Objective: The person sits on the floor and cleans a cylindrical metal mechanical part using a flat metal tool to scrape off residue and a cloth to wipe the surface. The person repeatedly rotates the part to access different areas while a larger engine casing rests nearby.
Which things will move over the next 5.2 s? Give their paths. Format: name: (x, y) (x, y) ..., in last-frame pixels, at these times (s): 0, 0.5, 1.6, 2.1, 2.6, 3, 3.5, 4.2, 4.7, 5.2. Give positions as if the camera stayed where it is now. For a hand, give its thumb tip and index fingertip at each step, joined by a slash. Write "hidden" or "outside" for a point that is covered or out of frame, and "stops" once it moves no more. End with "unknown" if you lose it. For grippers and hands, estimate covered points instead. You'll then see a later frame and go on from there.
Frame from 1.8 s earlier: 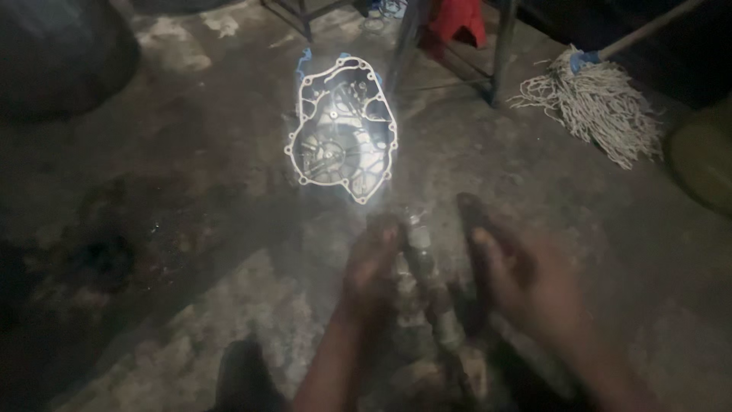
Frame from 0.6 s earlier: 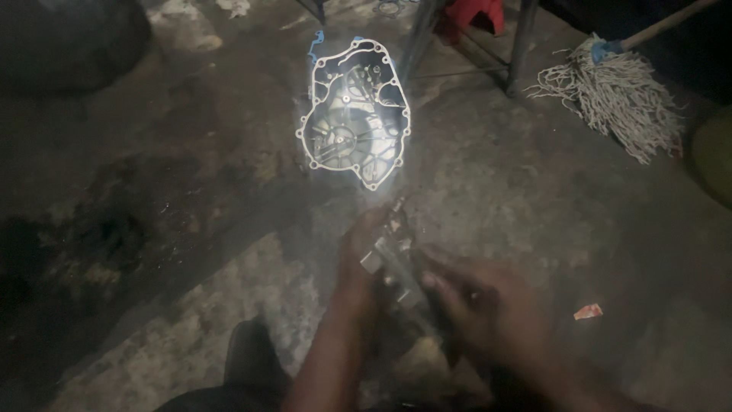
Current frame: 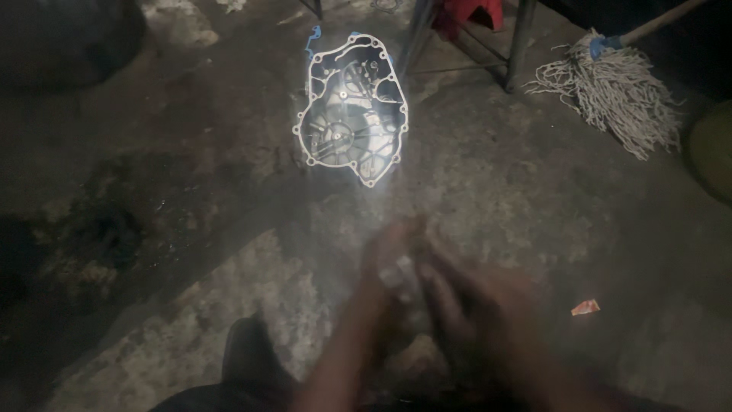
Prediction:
cylindrical metal part: (405, 284) (385, 261) (405, 287) (394, 267) (401, 273) (419, 261) (435, 265) (438, 275) stops
flat metal scraper blade: (444, 275) (439, 286) (431, 276) (430, 284) (442, 286) (485, 224) (496, 191) (504, 196) (490, 216) (515, 198)
left hand: (421, 225)/(428, 242) (379, 205)/(397, 201) (416, 212)/(425, 215) (390, 200)/(411, 221) (398, 194)/(416, 204) (389, 196)/(405, 208) (406, 199)/(419, 215) (414, 197)/(432, 220) (414, 210)/(431, 236) (417, 199)/(435, 228)
right hand: (429, 276)/(428, 243) (429, 286)/(423, 251) (436, 303)/(420, 269) (430, 294)/(416, 268) (431, 293)/(427, 270) (481, 238)/(480, 204) (492, 223)/(479, 228) (480, 231)/(462, 249) (475, 243)/(446, 253) (505, 227)/(493, 224)

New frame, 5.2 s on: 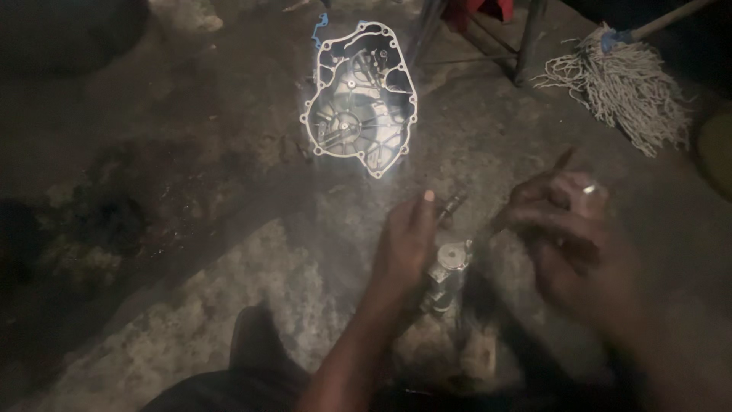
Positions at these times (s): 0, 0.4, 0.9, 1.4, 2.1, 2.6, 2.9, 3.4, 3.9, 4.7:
cylindrical metal part: (447, 272) (436, 274) (426, 266) (403, 250) (402, 249) (434, 247) (438, 238) (448, 229) (456, 227) (443, 253)
flat metal scraper blade: (528, 197) (493, 223) (474, 229) (502, 197) (503, 193) hidden hidden hidden hidden (474, 239)
left hand: (428, 195)/(444, 225) (427, 197)/(435, 218) (407, 205)/(418, 219) (379, 190)/(387, 205) (382, 193)/(386, 206) (394, 191)/(423, 190) (368, 197)/(355, 182) (431, 195)/(416, 184) (520, 205)/(518, 175) (421, 176)/(422, 199)
right hand: (517, 226)/(505, 222) (498, 281)/(467, 271) (494, 270)/(449, 248) (481, 214)/(466, 192) (490, 205)/(482, 183) (417, 272)/(446, 205) (415, 259)/(434, 223) (424, 252)/(444, 211) (452, 246)/(460, 206) (469, 242)/(481, 216)

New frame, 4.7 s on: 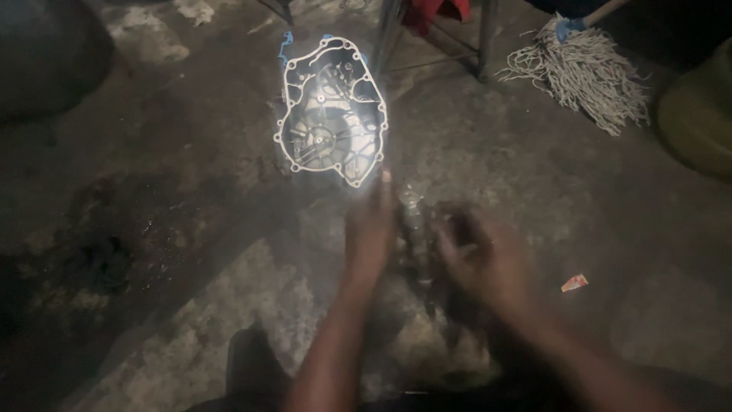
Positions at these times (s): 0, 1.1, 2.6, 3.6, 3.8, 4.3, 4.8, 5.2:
cylindrical metal part: (416, 246) (412, 272) (409, 278) stops
flat metal scraper blade: (440, 229) (445, 215) (486, 199) (455, 204) (445, 215) (457, 199) (444, 209) (441, 204)
left hand: (385, 175)/(392, 197) (399, 193)/(401, 228) (401, 221)/(403, 233) stops
right hand: (436, 232)/(444, 205) (449, 220)/(449, 189) (449, 217)/(452, 208) (442, 223)/(444, 224) (434, 237)/(436, 237) (441, 220)/(444, 226) (437, 226)/(441, 238) (435, 220)/(438, 226)

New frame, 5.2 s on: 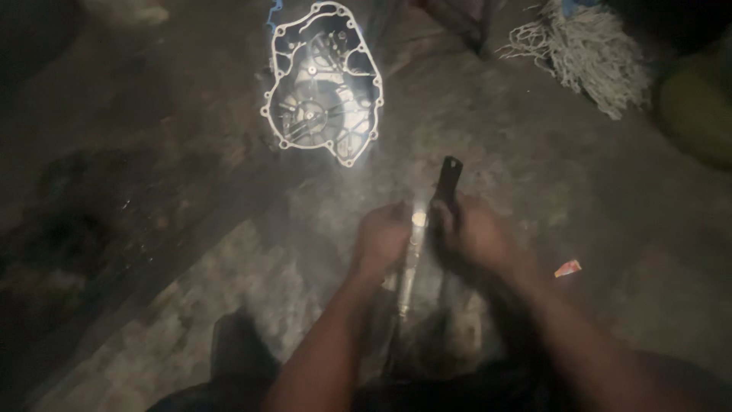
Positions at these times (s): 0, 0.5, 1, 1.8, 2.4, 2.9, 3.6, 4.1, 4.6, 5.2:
cylindrical metal part: (412, 265) (414, 266) (412, 266) (422, 246) (406, 259) stops
flat metal scraper blade: (446, 189) (447, 190) (452, 178) (495, 158) (529, 142) (459, 172) (453, 176) (471, 168) (458, 177) (455, 177)
right hand: (440, 205)/(441, 212) (440, 206)/(442, 219) (440, 205)/(443, 221) (342, 266)/(335, 239) (499, 158)/(496, 169) (439, 200)/(445, 192) (432, 207)/(436, 196) (444, 194)/(452, 199) (437, 199)/(440, 194) (433, 200)/(439, 198)

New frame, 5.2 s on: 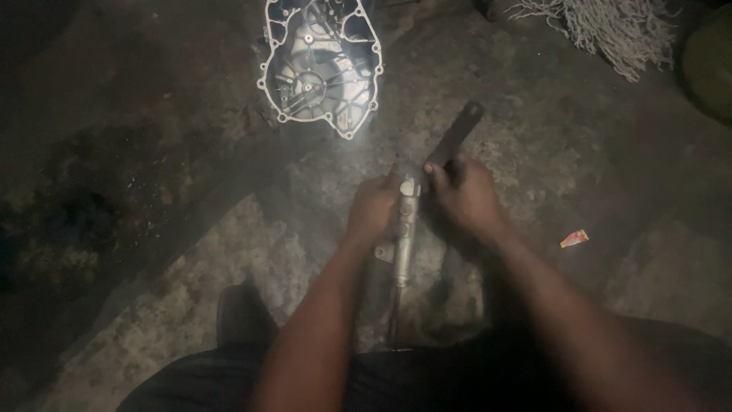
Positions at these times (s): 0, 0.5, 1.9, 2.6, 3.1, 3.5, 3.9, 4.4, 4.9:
cylindrical metal part: (405, 233) (411, 233) (383, 235) (393, 235) (397, 234) (403, 236) (397, 235) (405, 235) (405, 238)
flat metal scraper blade: (452, 140) (458, 131) (402, 182) (417, 212) (412, 171) (440, 183) (421, 189) (406, 164) (392, 198)
left hand: (397, 173)/(400, 190) (404, 176)/(401, 175) (384, 182)/(387, 186) (385, 181)/(384, 183) (399, 185)/(389, 185) (395, 186)/(390, 184) (391, 174)/(391, 183) (380, 170)/(386, 178) (388, 186)/(380, 174)
right hand: (429, 165)/(436, 163) (442, 156)/(449, 158) (418, 213)/(419, 179) (399, 231)/(408, 200) (413, 207)/(430, 174) (421, 184)/(438, 140) (439, 212)/(427, 169) (408, 196)/(418, 158) (394, 211)/(399, 196)

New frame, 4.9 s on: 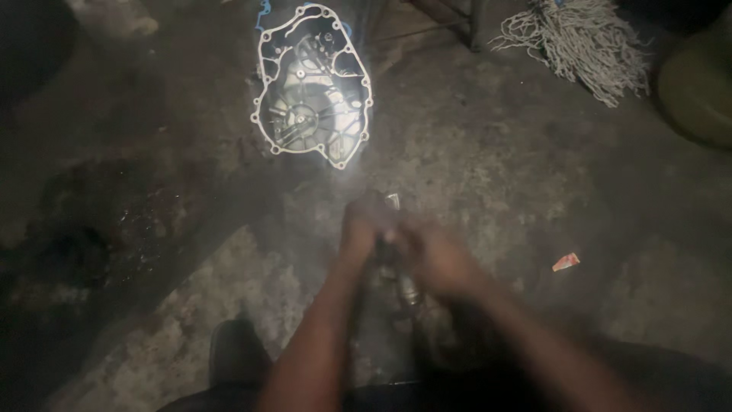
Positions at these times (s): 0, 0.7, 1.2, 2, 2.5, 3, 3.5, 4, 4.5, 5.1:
cylindrical metal part: (403, 261) (387, 244) (399, 256) (393, 246) (391, 244) (433, 271) (397, 276) (362, 202) (445, 262) (405, 230)
flat metal scraper blade: (389, 223) (410, 215) (422, 201) (462, 192) (471, 204) (483, 219) (498, 238) stops
dirty beige cloth rag: (444, 332) (444, 332) (444, 332) (444, 332) (456, 241) (458, 160) (391, 215) (377, 246) (428, 186) (411, 231)
left hand: (385, 210)/(377, 197) (356, 186)/(372, 182) (371, 179)/(397, 187) (361, 170)/(382, 182) (354, 169)/(381, 183) (419, 198)/(426, 194) (390, 179)/(414, 187) (319, 161)/(344, 180) (416, 195)/(423, 194) (388, 187)/(407, 185)
right hand: (392, 235)/(396, 221) (415, 227)/(418, 194) (419, 228)/(393, 200) (456, 198)/(449, 172) (473, 228)/(461, 207) (480, 144)/(501, 127) (400, 233)/(404, 201) (420, 270)/(381, 235) (456, 161)/(460, 148) (432, 205)/(423, 173)

